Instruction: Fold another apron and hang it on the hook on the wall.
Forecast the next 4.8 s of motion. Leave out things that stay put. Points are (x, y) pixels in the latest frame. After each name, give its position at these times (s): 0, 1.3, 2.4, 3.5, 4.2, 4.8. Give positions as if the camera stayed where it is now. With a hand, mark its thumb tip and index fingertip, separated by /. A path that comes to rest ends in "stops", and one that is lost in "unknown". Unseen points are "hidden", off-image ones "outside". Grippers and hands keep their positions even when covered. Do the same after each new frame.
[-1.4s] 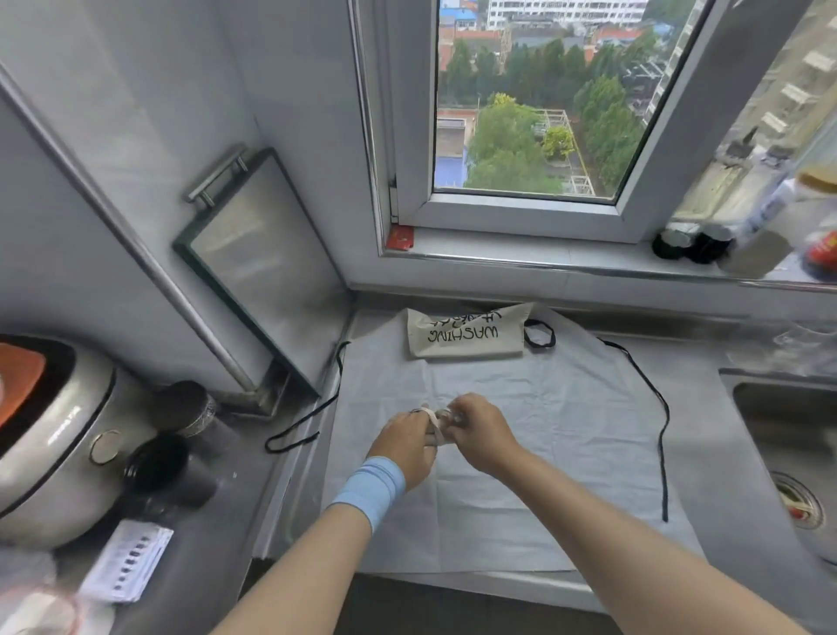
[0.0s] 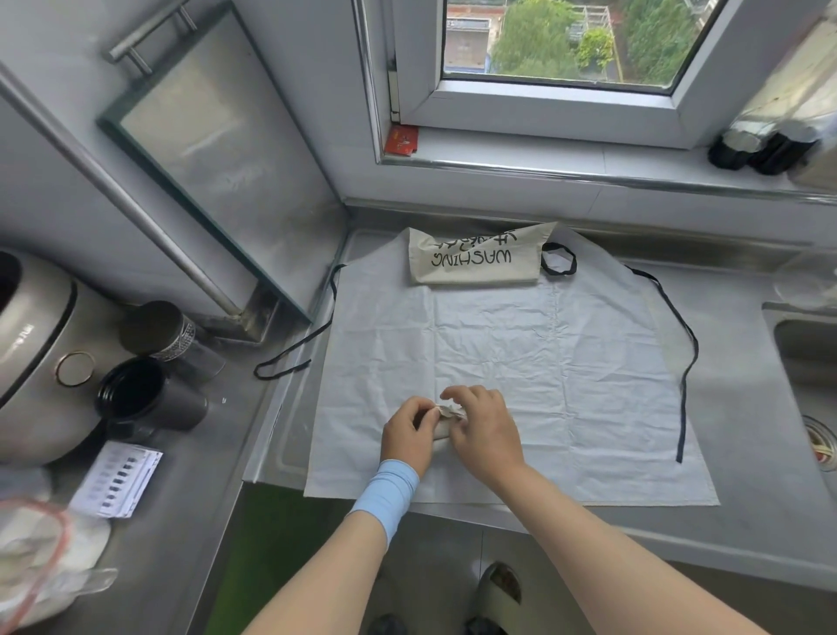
small rolled cream apron with white straps: (446, 420) (496, 280) hidden hidden hidden hidden
left hand: (434, 413)/(438, 415) (486, 221)/(480, 247) unknown
right hand: (459, 425)/(443, 401) (468, 193)/(466, 212) unknown

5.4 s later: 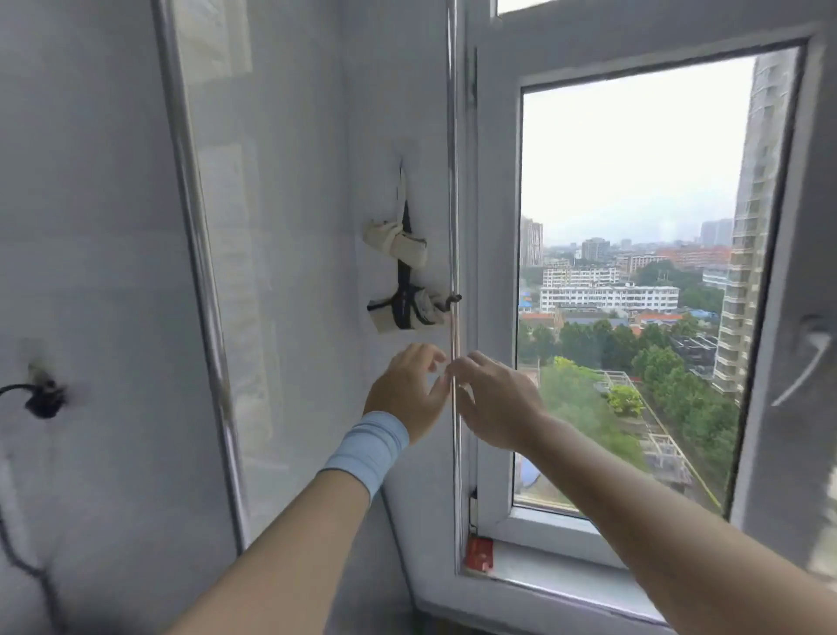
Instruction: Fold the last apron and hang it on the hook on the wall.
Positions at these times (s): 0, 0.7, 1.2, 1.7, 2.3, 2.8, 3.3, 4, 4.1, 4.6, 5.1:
beige apron with black straps and pale lining: (523, 628) (523, 628) (523, 628) outside outside outside outside outside outside outside hidden
left hand: (448, 369)/(444, 360) outside outside outside outside outside outside outside outside outside outside
right hand: (462, 386)/(445, 370) outside outside outside outside outside outside outside outside outside outside

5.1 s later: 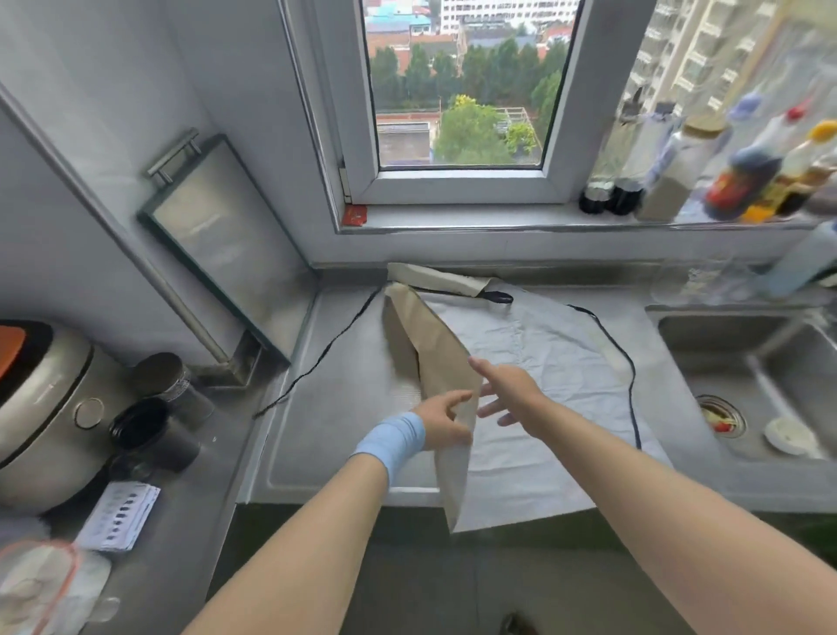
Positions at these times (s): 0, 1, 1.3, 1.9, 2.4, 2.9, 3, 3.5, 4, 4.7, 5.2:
beige apron with black straps and pale lining: (510, 399) (528, 403) (507, 382) (525, 376) (528, 395) (531, 392) (535, 392) (536, 401) (517, 390) (522, 383) (514, 386)
left hand: (471, 432)/(472, 390) (467, 374)/(469, 363) (451, 344)/(456, 327) (541, 335)/(542, 337) (517, 371)/(527, 368) (513, 359)/(515, 360) (509, 358)/(519, 355) (534, 400)/(518, 373) (516, 403)/(495, 355) (566, 390)/(561, 384) (558, 419)/(552, 394)
right hand: (468, 362)/(470, 383) (505, 360)/(490, 341) (478, 358)/(468, 358) (526, 326)/(523, 328) (561, 374)/(553, 363) (529, 393)/(515, 385) (534, 384)/(523, 375) (626, 395)/(620, 375) (579, 401)/(574, 387) (560, 410)/(560, 412) (602, 415)/(622, 399)

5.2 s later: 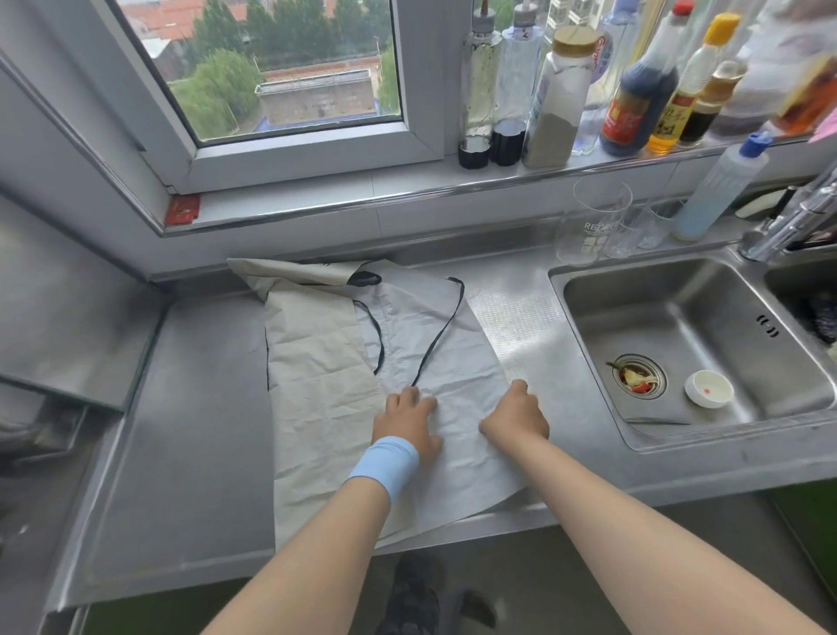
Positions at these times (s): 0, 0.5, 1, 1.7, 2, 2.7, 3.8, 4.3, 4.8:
beige apron with black straps and pale lining: (386, 403) (360, 414) (319, 414) (323, 394) (321, 382) (324, 372) (324, 411) (329, 443) (319, 467)
left hand: (437, 435)/(434, 402) (384, 339)/(393, 360) (274, 464)/(277, 467) (332, 288)/(337, 272) (345, 267)/(344, 269) (290, 292)/(291, 282) (321, 492)/(307, 504) (337, 521)/(320, 515) outside/(366, 540)
right hand: (489, 421)/(512, 397) (387, 389)/(393, 395) (336, 436)/(331, 422) (368, 305)/(359, 290) (349, 294)/(350, 276) (355, 289)/(362, 263) (340, 478)/(332, 420) (429, 586)/(354, 515) (406, 548)/(400, 535)

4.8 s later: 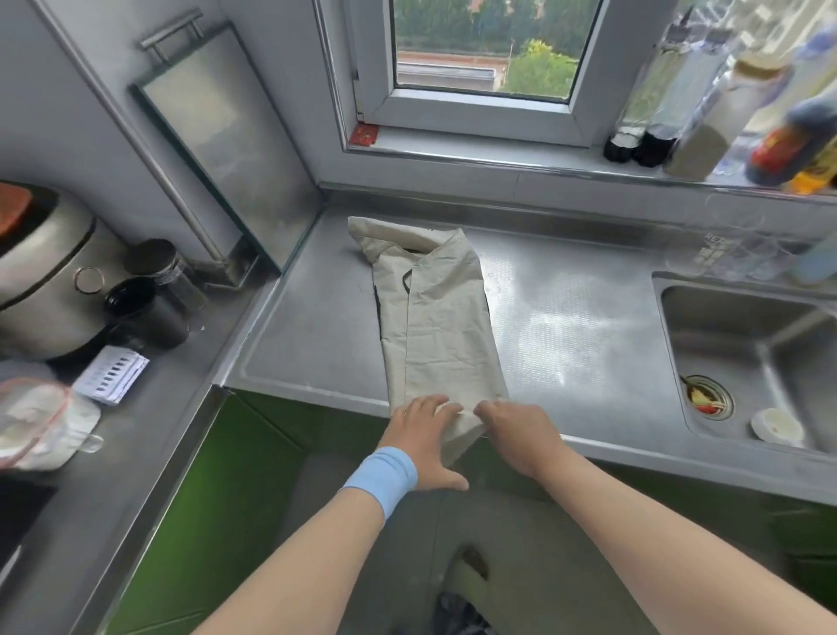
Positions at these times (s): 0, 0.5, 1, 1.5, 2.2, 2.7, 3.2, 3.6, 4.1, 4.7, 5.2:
beige apron with black straps and pale lining: (438, 340) (432, 351) (446, 308) (443, 326) (442, 309) (441, 288) (437, 277) (439, 294) (431, 290) (425, 291) (422, 285)
left hand: (466, 480)/(458, 405) (406, 399)/(410, 390) (403, 282)/(411, 269) (415, 302)/(419, 291) (392, 254)/(410, 248) (401, 215)/(402, 222) (372, 206)/(379, 193) (371, 254)/(385, 253) (385, 278)/(379, 273) (426, 232)/(432, 235) (463, 240)/(465, 243)
right hand: (487, 421)/(482, 413) (479, 408)/(486, 409) (481, 277)/(476, 286) (464, 287)/(461, 284) (468, 255)/(457, 247) (458, 184)/(455, 185) (454, 171)/(435, 155) (392, 230)/(402, 240) (390, 216)/(391, 224) (485, 253)/(483, 258) (466, 252)/(470, 255)

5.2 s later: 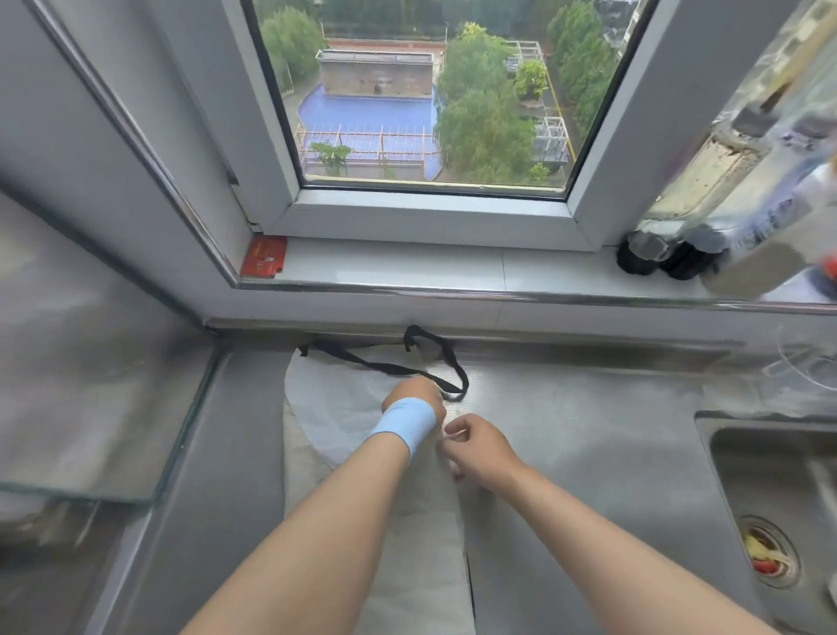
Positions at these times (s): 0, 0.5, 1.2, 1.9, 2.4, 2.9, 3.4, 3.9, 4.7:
beige apron with black straps and pale lining: (379, 504) (401, 503) (379, 535) outside (388, 612) (400, 553) (400, 549) (412, 535) (407, 519)
left hand: (434, 406)/(436, 402) (385, 396)/(391, 390) (375, 631)/(383, 612) outside (326, 547)/(299, 559) (356, 444)/(387, 420) (327, 399)/(339, 372) (352, 455)/(350, 452) (397, 525)/(388, 479)
right hand: (442, 447)/(446, 440) (461, 454)/(444, 430) outside/(451, 628) outside (441, 522)/(447, 532) (462, 455)/(451, 434) (435, 404)/(414, 362) (439, 441)/(450, 446) (425, 513)/(430, 463)

